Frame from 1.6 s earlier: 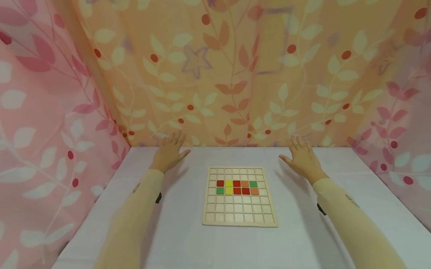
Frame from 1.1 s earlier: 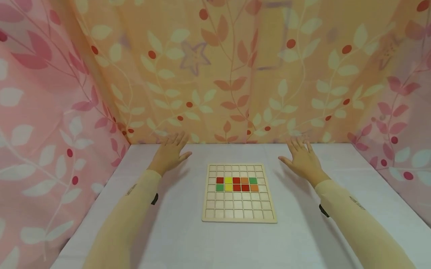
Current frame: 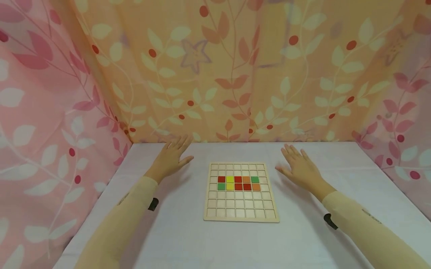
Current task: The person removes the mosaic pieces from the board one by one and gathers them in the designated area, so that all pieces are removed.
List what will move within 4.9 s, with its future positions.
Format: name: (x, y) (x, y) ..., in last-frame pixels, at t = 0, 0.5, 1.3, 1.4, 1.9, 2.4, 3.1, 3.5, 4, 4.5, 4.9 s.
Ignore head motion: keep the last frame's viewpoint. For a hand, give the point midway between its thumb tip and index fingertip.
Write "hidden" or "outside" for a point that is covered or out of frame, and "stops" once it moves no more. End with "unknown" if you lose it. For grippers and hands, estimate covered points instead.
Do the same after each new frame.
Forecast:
left hand: (190, 148) (194, 156) (203, 160) (203, 161) (203, 163) (202, 165) (205, 170) (205, 175) (207, 180) stops

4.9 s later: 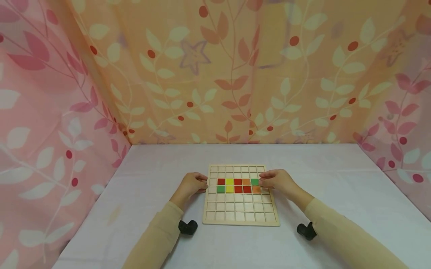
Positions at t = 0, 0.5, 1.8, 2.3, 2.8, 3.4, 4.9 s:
green square tile: (255, 182) (255, 182) (254, 181) (254, 182) (257, 178) (274, 176) (284, 180)
right hand: (258, 180) (258, 181) (256, 181) (256, 180) (259, 176) (277, 175) (286, 179)

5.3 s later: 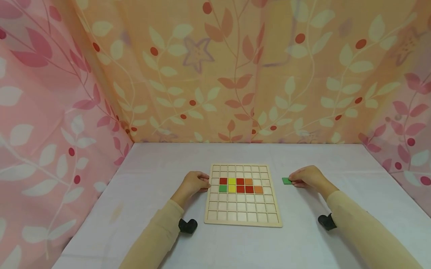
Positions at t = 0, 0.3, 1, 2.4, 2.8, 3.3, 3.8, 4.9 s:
right hand: (290, 180) (289, 178) (270, 175) (251, 178) stops

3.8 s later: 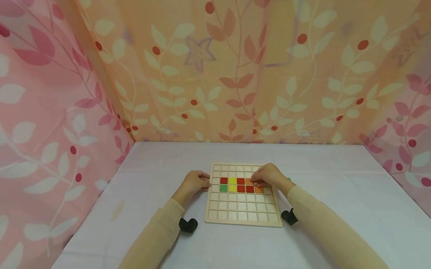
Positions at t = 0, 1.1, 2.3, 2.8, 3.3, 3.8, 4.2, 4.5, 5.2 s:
orange square tile: (249, 182) (249, 180) (285, 178) (297, 178) (302, 179) stops
right hand: (250, 180) (250, 177) (286, 176) (300, 176) (304, 177) (303, 179) (303, 179) (303, 179) (293, 174)

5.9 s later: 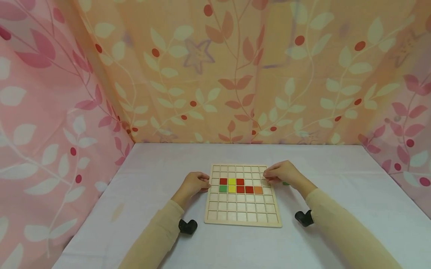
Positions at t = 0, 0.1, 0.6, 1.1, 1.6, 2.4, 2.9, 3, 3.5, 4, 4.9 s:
red square tile: (240, 182) (240, 182) (240, 182) (240, 182) (240, 182) (240, 182) (240, 182) (240, 182) (240, 181) (242, 180) (274, 176)
right hand: (263, 175) (260, 176) (249, 177) (244, 179) (242, 180) (242, 180) (242, 181) (242, 180) (241, 180) (242, 177) (275, 173)

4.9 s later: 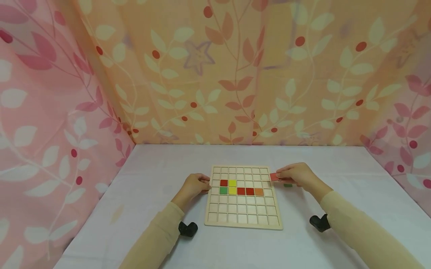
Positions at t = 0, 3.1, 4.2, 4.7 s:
red square tile: (275, 177) hidden (312, 183) (312, 183)

